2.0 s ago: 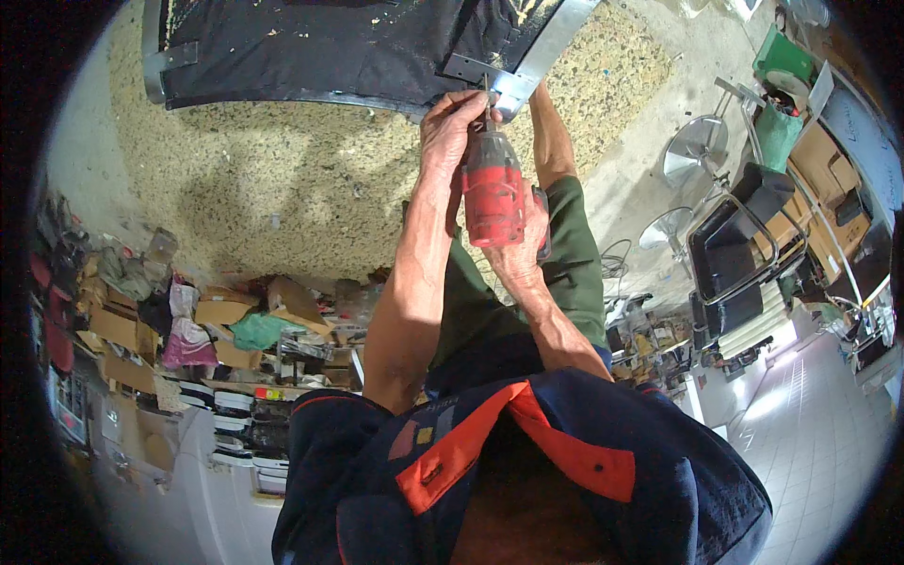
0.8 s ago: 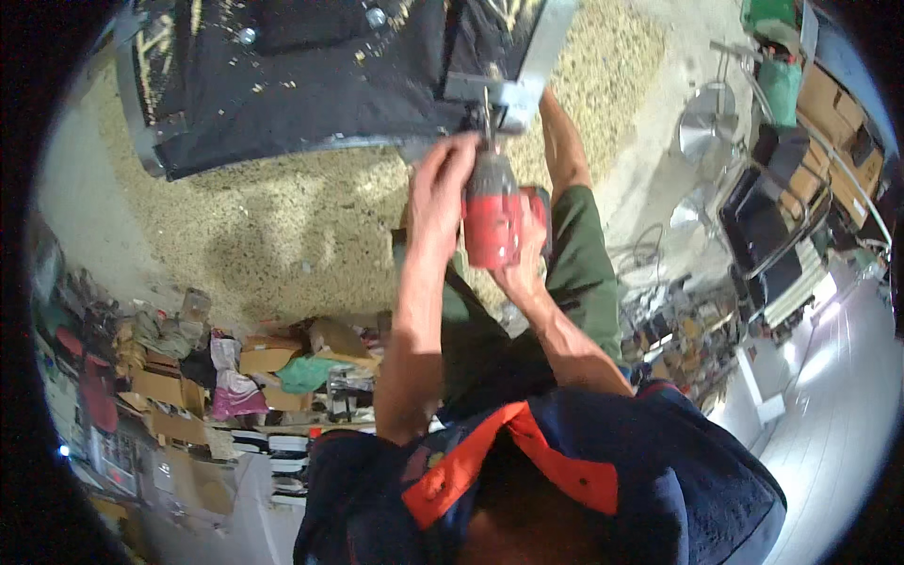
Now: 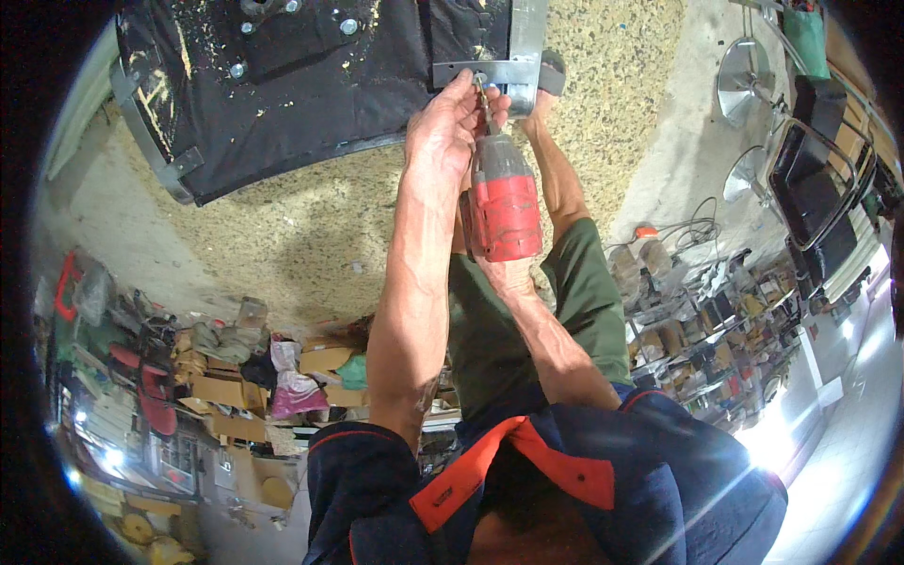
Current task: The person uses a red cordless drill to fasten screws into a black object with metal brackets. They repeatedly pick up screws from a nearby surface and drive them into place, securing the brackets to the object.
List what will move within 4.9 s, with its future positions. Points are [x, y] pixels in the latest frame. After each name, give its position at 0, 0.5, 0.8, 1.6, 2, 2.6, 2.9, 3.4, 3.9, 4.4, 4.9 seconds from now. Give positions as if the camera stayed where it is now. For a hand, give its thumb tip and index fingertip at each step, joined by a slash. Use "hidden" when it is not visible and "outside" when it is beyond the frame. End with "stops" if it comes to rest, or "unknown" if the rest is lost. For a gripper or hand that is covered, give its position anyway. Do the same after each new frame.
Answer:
red cordless drill: [504, 205] [517, 200] [523, 197] [554, 165] [554, 161] [562, 151] [562, 150] [560, 162] [567, 152] [563, 148] [559, 141]
left hand: [466, 70]/[478, 85] [480, 84]/[491, 84] [482, 85]/[494, 84] [482, 73]/[502, 74] [480, 74]/[504, 76] [482, 69]/[504, 74] [479, 72]/[501, 78] [596, 151]/[574, 142] [585, 141]/[568, 135] [582, 137]/[560, 130] [576, 125]/[557, 120]
right hand: [484, 203]/[484, 194] [480, 211]/[494, 188] [483, 218]/[503, 187] [518, 189]/[527, 156] [522, 175]/[530, 134] [542, 175]/[540, 152] [540, 172]/[538, 145] [544, 166]/[548, 137] [566, 143]/[553, 134] [576, 143]/[552, 133] [580, 132]/[549, 117]

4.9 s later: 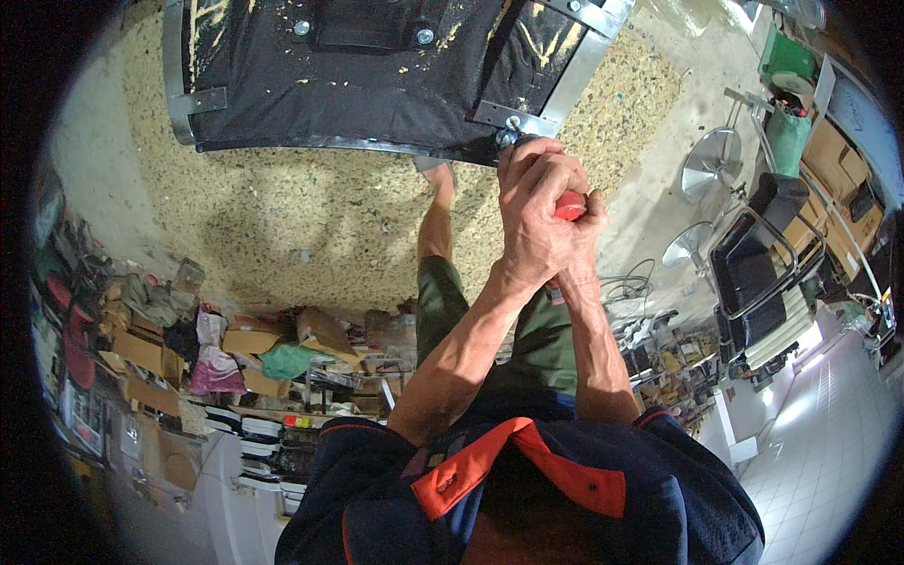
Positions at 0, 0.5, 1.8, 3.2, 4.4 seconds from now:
red cordless drill: [564, 199] [561, 193] [626, 167] [773, 121] [630, 224]
left hand: [587, 194]/[579, 189] [584, 188]/[575, 182] [561, 66]/[566, 79] unknown
right hand: [577, 193]/[554, 174] [562, 192]/[544, 189] [617, 196]/[608, 161] [760, 130]/[751, 116] [614, 240]/[617, 215]

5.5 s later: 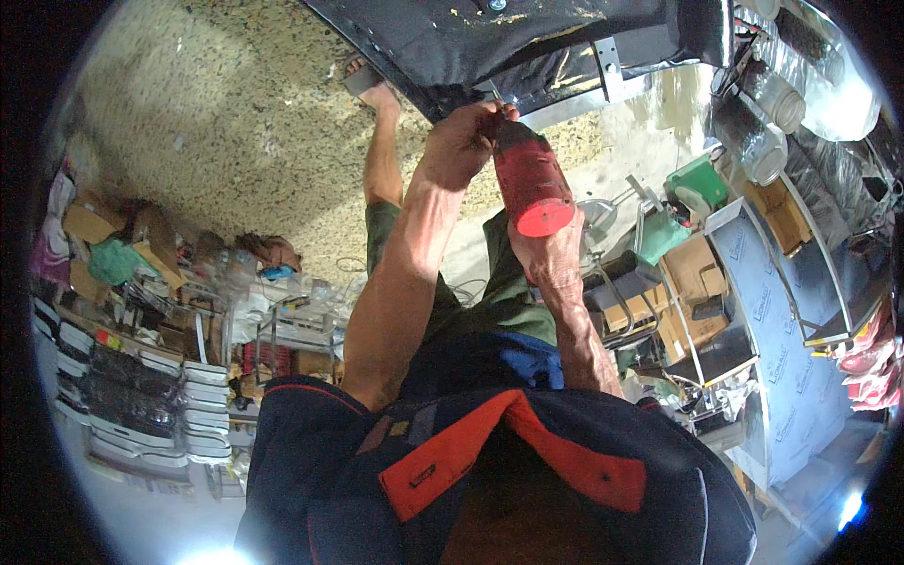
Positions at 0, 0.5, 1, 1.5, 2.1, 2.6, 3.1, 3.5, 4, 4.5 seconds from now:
red cordless drill: [531, 181] [542, 179] [534, 171] [530, 165] [528, 156] [527, 152] [521, 148] [512, 141] [545, 197] [621, 194]
left hand: [498, 114]/[506, 117] [511, 140]/[512, 129] [498, 146]/[505, 125] [490, 140]/[500, 119] [490, 133]/[499, 112] [492, 131]/[501, 111] [486, 130]/[496, 110] [462, 95]/[472, 97] [494, 124]/[484, 111] [625, 91]/[623, 102]
right hand: [510, 206]/[530, 180] [508, 197]/[520, 174] [509, 201]/[519, 179] [508, 189]/[521, 171] [511, 182]/[525, 163] [508, 177]/[524, 155] [511, 171]/[530, 160] [515, 162]/[528, 151] [546, 216]/[547, 185] [596, 199]/[605, 180]

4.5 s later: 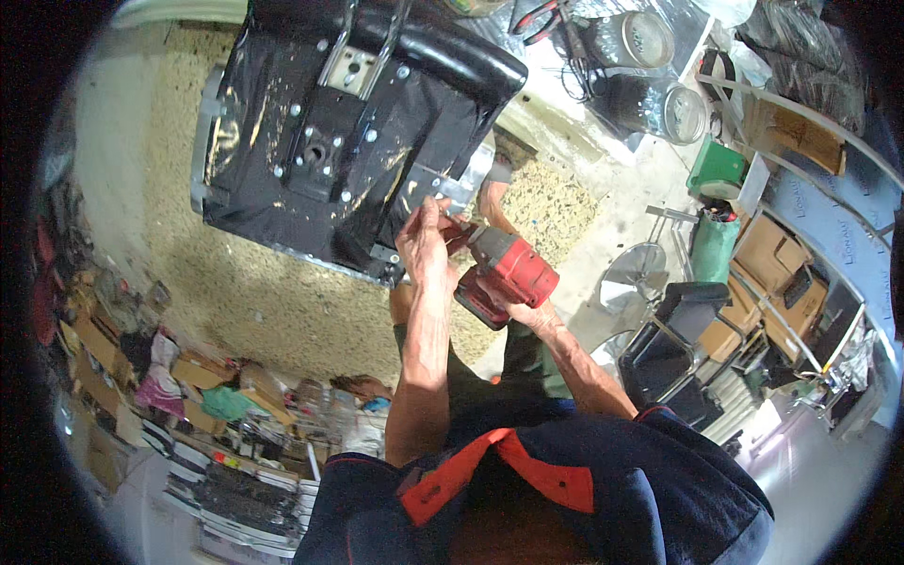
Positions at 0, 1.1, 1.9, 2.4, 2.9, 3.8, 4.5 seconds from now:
red cordless drill: [510, 270] [473, 108] [559, 214] [593, 222] [599, 236] [603, 224] [595, 220]
small metal screw: hidden hidden hidden hidden hidden outside [472, 60]
left hand: [435, 201]/[446, 207] [409, 87]/[408, 86] [394, 139]/[387, 135] [469, 108]/[467, 103] outside outside [461, 40]/[473, 39]
right hand: [485, 287]/[487, 267] [441, 142]/[445, 141] [533, 240]/[527, 233] [570, 242]/[569, 235] [579, 255]/[573, 249] [582, 244]/[574, 238] [568, 246]/[560, 235]

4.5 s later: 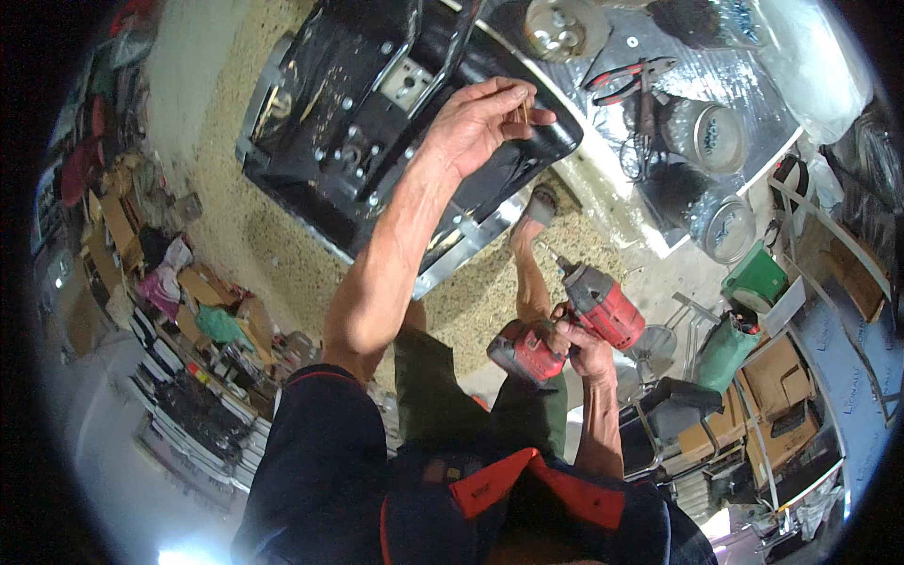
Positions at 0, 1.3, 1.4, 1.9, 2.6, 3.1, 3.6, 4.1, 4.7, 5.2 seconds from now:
red cordless drill: [596, 311] [447, 360] [436, 358] [494, 286] [496, 268] [498, 262] [485, 255] [475, 246] [480, 243] [516, 229]
small metal screw: [524, 113] [387, 299] [398, 296] [466, 223] [467, 212] [477, 214] [458, 219] stops
left hand: [515, 91]/[529, 92] [384, 286]/[389, 285] [400, 281]/[404, 282] [457, 218]/[467, 217] [460, 211]/[468, 208] [469, 209]/[476, 209] [425, 253]/[431, 233] [470, 275]/[442, 232] [468, 268]/[441, 228] [428, 266]/[437, 257]
right hand: [559, 326]/[557, 311] [429, 374]/[436, 351] [424, 365]/[436, 343] [464, 296]/[483, 272] [468, 284]/[485, 258] [470, 284]/[494, 258] [470, 281]/[479, 265] [473, 278]/[482, 264] [493, 272]/[503, 256] [498, 264]/[512, 233]

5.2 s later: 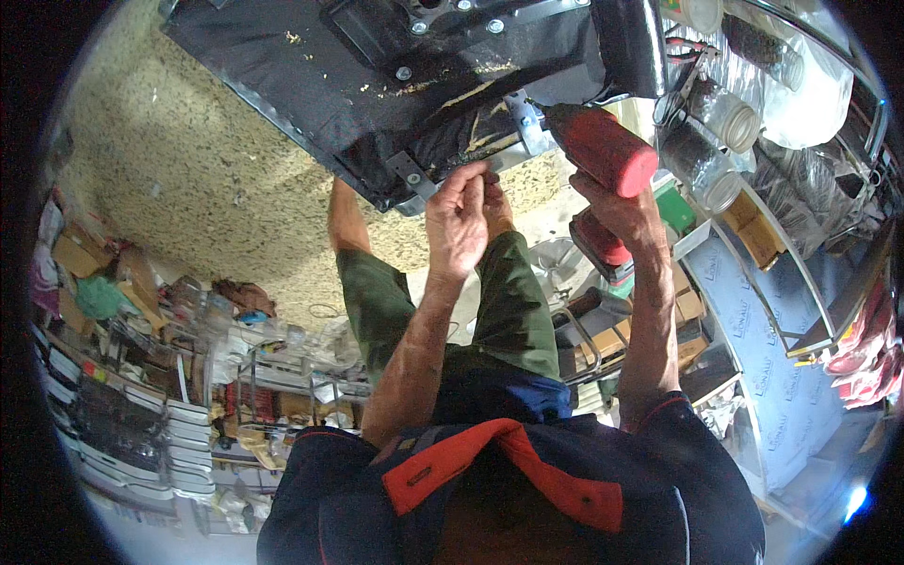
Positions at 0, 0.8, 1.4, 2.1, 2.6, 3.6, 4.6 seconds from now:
red cordless drill: [602, 151] [553, 167] [571, 211] [575, 226] [554, 233] [551, 229] [557, 219]
small metal screw: [490, 175] hidden hidden [514, 146] [506, 151] [506, 162] [510, 157]
left hand: [484, 175]/[493, 164] [522, 121]/[518, 123] [504, 92]/[487, 95] [510, 151]/[510, 132] [507, 136]/[499, 124] [504, 139]/[489, 135] [511, 141]/[496, 131]
right hand: [576, 183]/[589, 152] [514, 179]/[509, 183] [533, 220]/[530, 215] [539, 237]/[536, 230] [512, 247]/[515, 236] [508, 245]/[508, 234] [520, 246]/[513, 235]

